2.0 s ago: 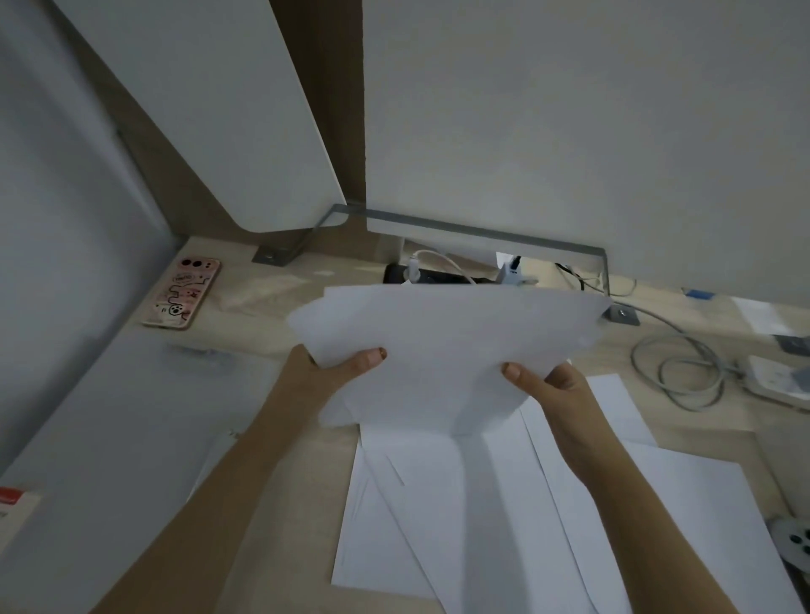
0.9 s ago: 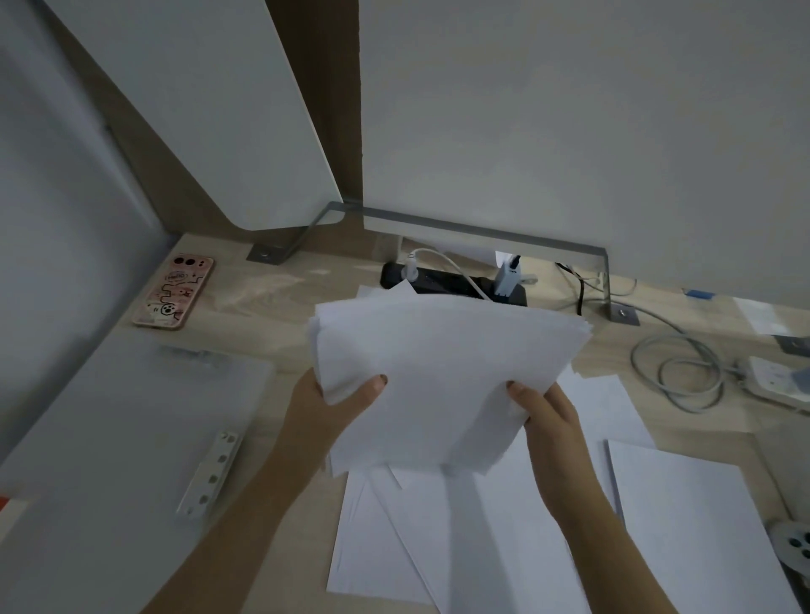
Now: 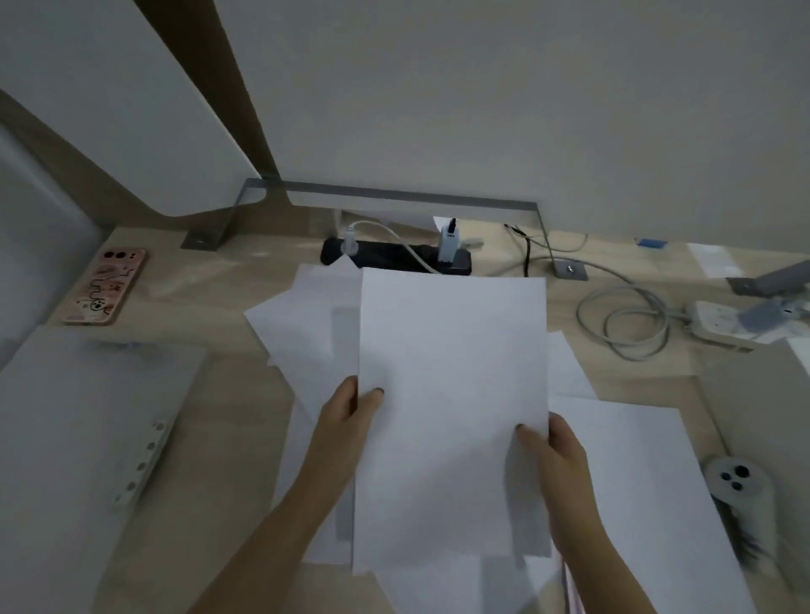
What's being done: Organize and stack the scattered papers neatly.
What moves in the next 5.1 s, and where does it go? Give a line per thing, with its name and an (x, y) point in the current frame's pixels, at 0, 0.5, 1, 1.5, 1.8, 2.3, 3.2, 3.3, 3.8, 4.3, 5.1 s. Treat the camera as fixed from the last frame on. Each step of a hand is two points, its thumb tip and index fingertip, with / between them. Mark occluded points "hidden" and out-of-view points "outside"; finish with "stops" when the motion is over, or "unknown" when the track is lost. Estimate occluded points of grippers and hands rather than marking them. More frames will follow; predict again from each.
bundle of white sheets: (452, 415) (660, 522) (650, 529) hidden hidden hidden hidden hidden hidden hidden hidden
bundle of white sheets: (329, 443) (329, 443) (329, 443) (329, 443) (521, 436) (518, 431) (465, 451) (460, 453) (439, 460) (451, 462) (394, 465)
left hand: (380, 391)/(384, 398) (579, 468)/(585, 492) (563, 482)/(567, 494) (504, 453)/(467, 423) (523, 448)/(510, 441) (521, 439)/(506, 441) (400, 465)/(388, 453) (393, 467)/(363, 449) (325, 487)/(274, 481) (378, 472)/(361, 466) (288, 472)/(281, 468)
right hand: (522, 430)/(515, 423) (740, 521)/(723, 519) (736, 534)/(722, 524) (578, 499)/(602, 461) (555, 501)/(579, 459) (551, 524)/(573, 484) (560, 505)/(582, 468) (562, 505)/(583, 467) (559, 506)/(580, 472) (559, 504)/(580, 472) (514, 465)/(519, 431)

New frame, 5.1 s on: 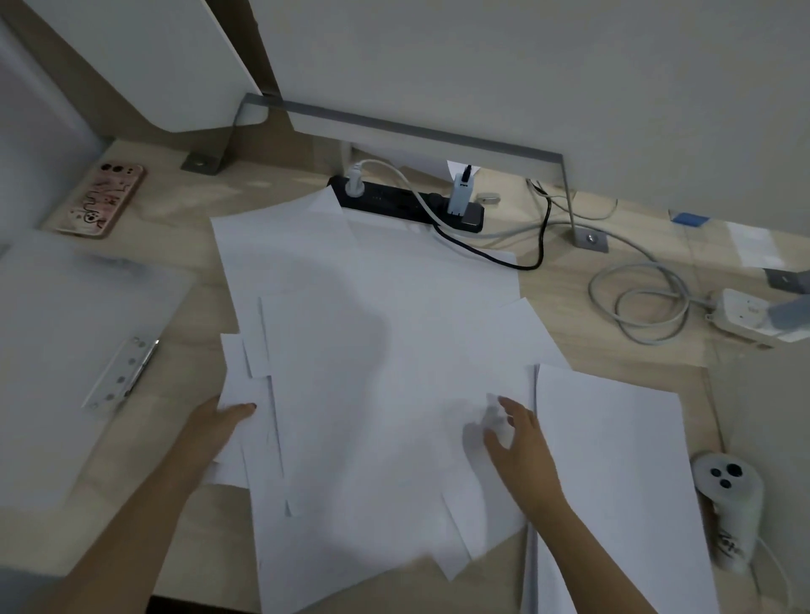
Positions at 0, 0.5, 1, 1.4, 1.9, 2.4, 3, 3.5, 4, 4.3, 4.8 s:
bundle of white sheets: (361, 411) (335, 407) (371, 398) (373, 414) (378, 386) (317, 399) (303, 393) (240, 362) (265, 196) (325, 138) (282, 259)
white paper sheet: (291, 272) (286, 264) (286, 264) (303, 271) (164, 239) (280, 363) hidden hidden hidden hidden hidden
left hand: (257, 405)/(252, 401) (254, 402)/(259, 404) (219, 369)/(222, 358) (284, 315)/(281, 320) (177, 227)/(177, 222) (251, 355)/(267, 352) (263, 382)/(258, 385) (166, 365)/(230, 346) (187, 264)/(175, 220) (209, 239)/(185, 198) (199, 236)/(217, 211)
right hand: (485, 427)/(497, 395) (396, 433)/(398, 429) (447, 439)/(427, 423) (438, 455)/(422, 443) (440, 443)/(430, 423) (410, 404)/(388, 411) (374, 410)/(381, 402) (330, 367)/(313, 368) (306, 302)/(333, 264) (343, 284)/(365, 262) (346, 263)/(373, 237)

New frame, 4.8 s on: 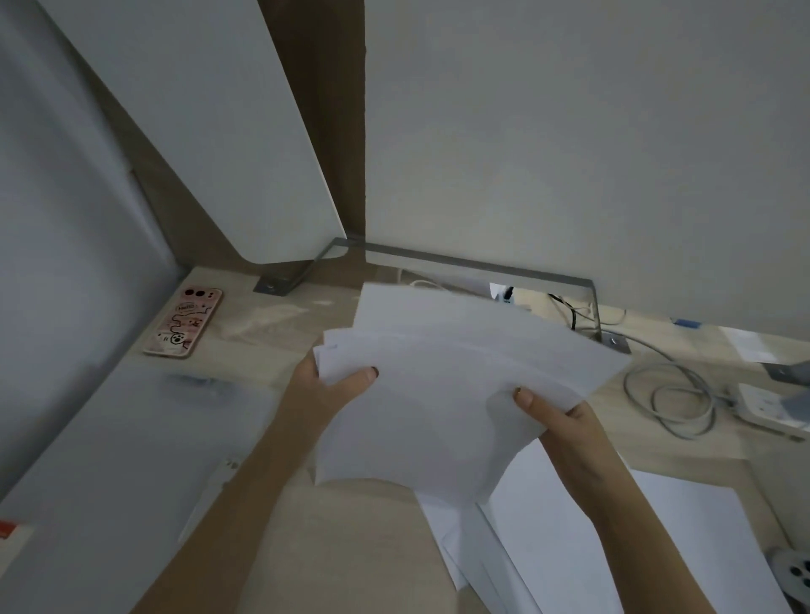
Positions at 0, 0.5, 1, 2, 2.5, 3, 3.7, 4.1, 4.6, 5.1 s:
bundle of white sheets: (449, 392) (425, 418) (430, 424) (603, 487) (711, 596) (709, 602) hidden hidden hidden hidden
bundle of white sheets: (538, 532) (538, 532) (538, 532) (538, 532) (538, 532) (538, 532) (629, 544) (677, 548) (541, 535) (508, 500)
white paper sheet: (479, 381) (479, 381) (479, 381) (479, 381) (479, 381) (479, 381) (479, 381) (479, 381) (405, 373) (381, 361)
left hand: (378, 375)/(366, 347) (345, 405)/(344, 368) (366, 437)/(364, 407) (540, 454)/(541, 456) (629, 546)/(622, 549) (645, 590)/(623, 536) (480, 539)/(458, 550) (532, 559)/(509, 549) (412, 562)/(389, 553) (404, 534)/(373, 524)
right hand: (520, 399)/(504, 368) (505, 421)/(494, 397) (485, 466)/(472, 438) (665, 495)/(655, 488) (772, 603)/(766, 612) (772, 600)/(771, 578) (622, 574)/(640, 518) (621, 572)/(640, 516) (618, 572)/(635, 528) (518, 532)/(529, 532)

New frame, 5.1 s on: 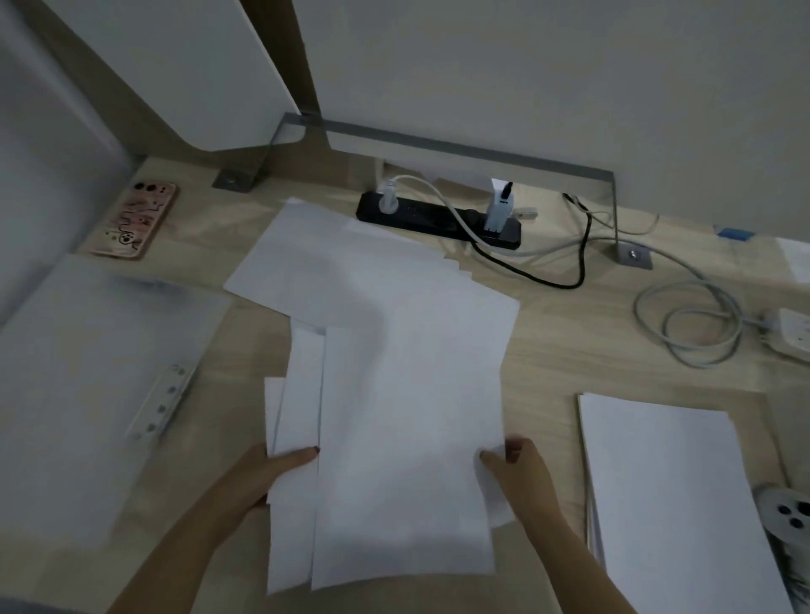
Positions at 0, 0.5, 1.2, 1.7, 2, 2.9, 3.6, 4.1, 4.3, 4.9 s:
bundle of white sheets: (399, 443) (371, 422) (404, 408) (407, 394) (424, 397) (430, 398) (420, 396) (413, 367) (406, 365) (382, 358)
white paper sheet: (329, 272) (329, 272) (329, 272) (329, 272) (326, 267) (269, 259) (391, 390) (396, 350) (405, 351) hidden
left hand: (327, 455)/(317, 437) (305, 424)/(304, 413) (272, 387)/(279, 399) (316, 392)/(307, 388) (288, 315)/(283, 325) (228, 203)/(255, 194) (344, 336)/(334, 322) (332, 348)/(331, 330) (329, 357)/(310, 330) (335, 369)/(333, 367)
right hand: (478, 452)/(490, 453) (460, 478)/(461, 479) (478, 473)/(486, 477) (447, 437)/(451, 441) (475, 450)/(482, 443) (498, 457)/(511, 427) (504, 475)/(512, 476) (522, 434)/(505, 421) (510, 391)/(507, 375) (445, 379)/(450, 389)

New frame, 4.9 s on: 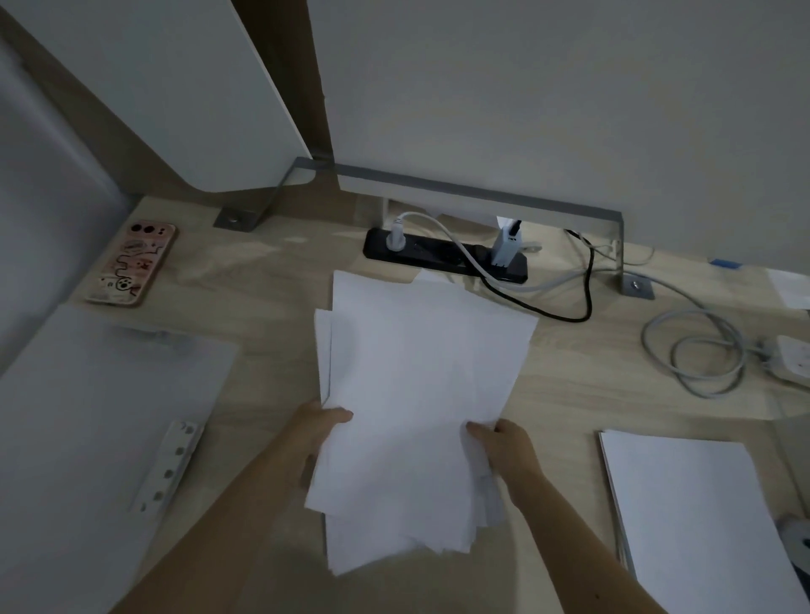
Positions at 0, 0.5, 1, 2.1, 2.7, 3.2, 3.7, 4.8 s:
thick stack of white paper: (699, 522) (699, 522) (699, 522) (699, 522) (699, 522) (691, 585) (626, 574) (518, 433)
bundle of white sheets: (411, 411) (436, 324) (483, 402) (600, 519) (719, 585) hidden hidden hidden
left hand: (353, 418)/(348, 414) (352, 401)/(351, 377) (384, 372)/(390, 337) (536, 475)/(547, 475) (641, 550)/(619, 507) (664, 540)/(631, 532) (606, 524)/(597, 511) (434, 439)/(416, 369)
right hand: (467, 423)/(472, 432) (501, 429)/(495, 391) (581, 403)/(554, 361) (684, 509)/(674, 496) (795, 586)/(796, 554) (746, 586)/(759, 561) (681, 565)/(680, 571) (693, 408)/(620, 390)

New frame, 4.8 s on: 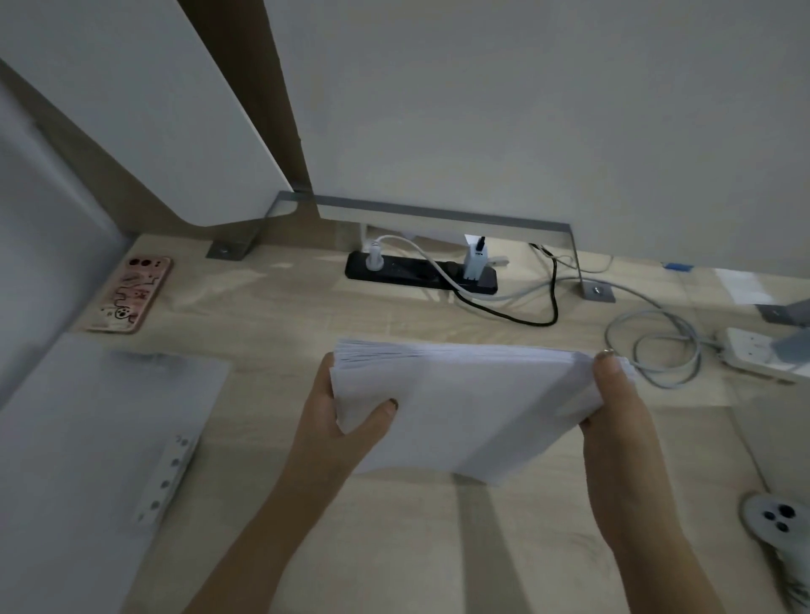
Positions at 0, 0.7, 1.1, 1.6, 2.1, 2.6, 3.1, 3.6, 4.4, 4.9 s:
thick stack of white paper: (468, 405) (464, 398) (477, 401) (440, 407) (414, 397) (409, 390) (421, 399) (447, 407) (437, 399) (431, 360)
left hand: (395, 411)/(381, 358) (370, 410)/(366, 360) (370, 408)/(369, 363) (344, 417)/(342, 371) (339, 364)/(341, 354) (342, 357)/(340, 338) (344, 389)/(346, 361) (494, 368)/(459, 308) (478, 358)/(458, 360) (350, 351)/(352, 349)
right hand: (593, 364)/(551, 364) (550, 408)/(551, 376) (556, 421)/(542, 378) (511, 424)/(526, 381) (513, 422)/(501, 399) (576, 385)/(526, 378) (524, 385)/(513, 382) (523, 415)/(504, 383) (497, 438)/(494, 422) (540, 392)/(530, 357)

